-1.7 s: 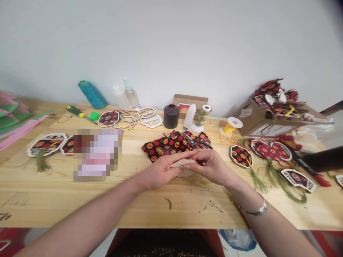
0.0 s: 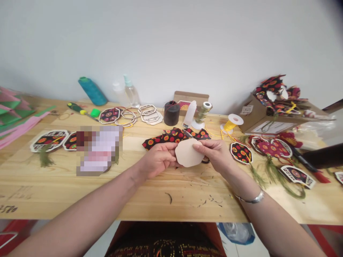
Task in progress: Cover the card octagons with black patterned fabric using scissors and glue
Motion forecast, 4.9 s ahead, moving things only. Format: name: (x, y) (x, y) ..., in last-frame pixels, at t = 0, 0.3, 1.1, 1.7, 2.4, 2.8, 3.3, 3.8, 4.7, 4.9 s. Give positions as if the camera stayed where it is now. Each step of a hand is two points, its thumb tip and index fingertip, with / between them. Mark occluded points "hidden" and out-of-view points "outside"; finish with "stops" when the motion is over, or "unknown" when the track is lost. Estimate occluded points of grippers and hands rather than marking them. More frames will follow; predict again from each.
beige card octagon: (189, 153) (188, 153) (183, 161) (184, 156) (183, 155) (182, 155) (180, 150) (182, 153) (184, 157) (184, 157)
black patterned fabric: (171, 138) (171, 138) (174, 138) (174, 137) (174, 137) (173, 137) (174, 134) (179, 136) stops
black-handled scissors: (195, 139) (195, 139) (195, 139) (195, 139) (195, 139) (195, 139) (196, 141) (219, 140) (214, 157) (214, 157)
left hand: (179, 160)/(190, 149) (186, 154)/(186, 146) (187, 163)/(184, 152) (185, 158)/(185, 147) (185, 158)/(188, 150) (184, 157)/(185, 149) (183, 153)/(184, 144) (183, 156)/(185, 148) (183, 159)/(184, 153) (183, 159)/(185, 153)
right hand: (193, 146)/(190, 146) (192, 146)/(188, 146) (189, 154)/(185, 158) (190, 150)/(185, 152) (189, 149)/(186, 150) (199, 138)/(194, 133) (204, 152)/(202, 146) (212, 155)/(211, 146) (210, 170)/(206, 165) (210, 169)/(208, 167)

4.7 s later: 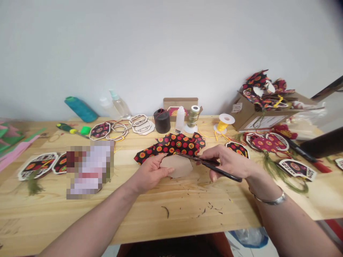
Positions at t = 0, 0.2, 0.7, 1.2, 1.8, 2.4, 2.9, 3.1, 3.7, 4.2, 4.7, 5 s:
beige card octagon: (177, 166) (177, 166) (176, 166) (176, 165) (174, 162) (176, 166) (177, 169) (177, 170) (178, 174) (180, 168) (177, 170) (177, 169)
black patterned fabric: (171, 146) (172, 146) (171, 145) (171, 145) (171, 143) (169, 145) (163, 149) stops
black-handled scissors: (206, 163) (206, 164) (205, 163) (206, 147) (202, 147) (197, 147) (185, 145) stops
left hand: (176, 169)/(177, 161) (176, 169)/(178, 161) (175, 169)/(177, 160) (175, 169)/(178, 160) (174, 166)/(176, 154) (177, 169)/(182, 158) (178, 172)/(183, 164) (177, 173)/(184, 157) (177, 177)/(183, 151) (152, 146)/(180, 165) (181, 179)/(186, 170) (181, 174)/(185, 169)
right hand: (203, 178)/(200, 172) (203, 177)/(202, 174) (201, 172)/(201, 174) (208, 158)/(204, 159) (194, 154)/(204, 156) (194, 156)/(203, 157) (182, 157)/(180, 153) unknown

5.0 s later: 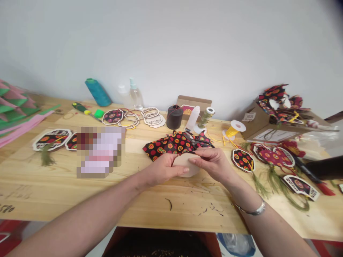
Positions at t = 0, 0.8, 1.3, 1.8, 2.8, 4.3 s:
beige card octagon: (186, 165) (187, 165) (186, 166) (186, 164) (182, 158) (187, 166)
black-handled scissors: (197, 143) (197, 143) (197, 143) (197, 143) (197, 143) (210, 153)
left hand: (190, 170)/(194, 166) (190, 166)/(187, 162) (190, 170)/(193, 162) (188, 168)/(193, 156) (186, 161)/(187, 145) (189, 168)/(194, 151)
right hand: (190, 158)/(194, 168) (190, 159)/(194, 169) (188, 161)/(191, 169) (190, 158)/(191, 166) (225, 127)/(223, 130) (194, 164)/(202, 158)

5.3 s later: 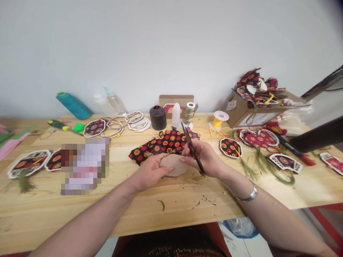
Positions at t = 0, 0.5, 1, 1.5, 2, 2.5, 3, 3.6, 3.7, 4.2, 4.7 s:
beige card octagon: (174, 165) (173, 164) (171, 163) (172, 164) (172, 163) (172, 164) (172, 166) (173, 168) (174, 168) (164, 156) (162, 149)
black patterned fabric: (164, 144) (164, 144) (165, 142) (165, 143) (165, 143) (164, 144) (163, 145) (163, 146) (163, 146) (163, 139) (175, 145)
black-handled scissors: (192, 148) (198, 147) (197, 156) (198, 158) (197, 158) (197, 156) (197, 159) (199, 161) (199, 161) (211, 167) (209, 170)
left hand: (178, 167)/(179, 161) (176, 166)/(177, 159) (173, 164)/(173, 153) (175, 165)/(176, 157) (174, 166)/(177, 157) (173, 167)/(177, 158) (173, 168)/(179, 161) (174, 170)/(182, 161) (174, 171)/(181, 161) (166, 159)/(169, 146) (163, 154)/(163, 134)
right hand: (179, 161)/(187, 155) (188, 159)/(192, 150) (191, 170)/(202, 162) (192, 173)/(206, 165) (192, 172)/(207, 167) (196, 172)/(210, 164) (195, 172)/(209, 165) (195, 177)/(210, 170) (196, 176)/(210, 170) (212, 172)/(220, 172) (218, 173)/(215, 169)

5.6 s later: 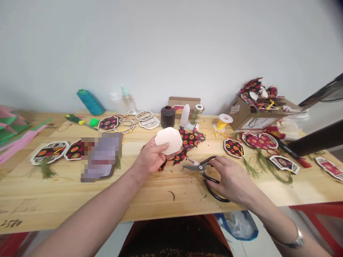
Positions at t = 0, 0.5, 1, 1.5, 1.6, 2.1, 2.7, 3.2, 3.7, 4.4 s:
beige card octagon: (168, 141) (171, 143) (179, 150) (177, 147) (177, 147) (175, 145) (178, 149) (207, 128) (200, 131) (197, 135)
black patterned fabric: (183, 143) (186, 142) (172, 137) (174, 135) (174, 134) (180, 135) (173, 136) (177, 141) (167, 136) (170, 135)
black-handled scissors: (204, 171) (244, 183) (247, 166) (242, 175) (243, 173) (247, 173) (253, 167) (259, 162) stops
left hand: (173, 143)/(168, 125) (175, 146)/(172, 128) (182, 153)/(183, 142) (181, 149)/(179, 138) (181, 149)/(179, 137) (181, 147)/(178, 137) (182, 152)/(182, 140) (168, 134)/(177, 145) (187, 157)/(190, 146) (175, 144)/(179, 154)
right hand: (208, 177)/(207, 167) (249, 188)/(243, 175) (192, 153)/(189, 143) (248, 179)/(238, 169) (252, 182)/(242, 170) (254, 181)/(254, 165) (219, 151)/(217, 145) (209, 129)/(209, 131) (202, 132)/(199, 133) (200, 134)/(199, 137)

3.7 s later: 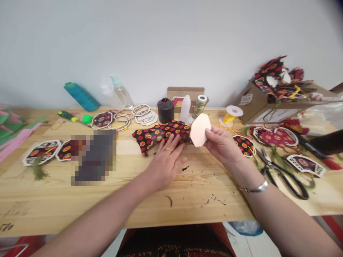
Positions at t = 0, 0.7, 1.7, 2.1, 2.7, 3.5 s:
beige card octagon: (200, 130) (197, 135) (185, 159) (185, 158) (205, 128) (195, 175)
black patterned fabric: (162, 135) (165, 135) (168, 136) (169, 136) (169, 139) (169, 142)
left hand: (186, 159)/(189, 146) (170, 146)/(175, 158) (181, 150)/(186, 153) (182, 150)/(180, 154) (171, 142)/(174, 145) (184, 159)/(188, 156)
right hand: (204, 130)/(200, 131) (202, 133)/(200, 135) (186, 153)/(185, 151) (186, 152)/(191, 152) (211, 122)/(210, 131) (187, 158)/(181, 136)

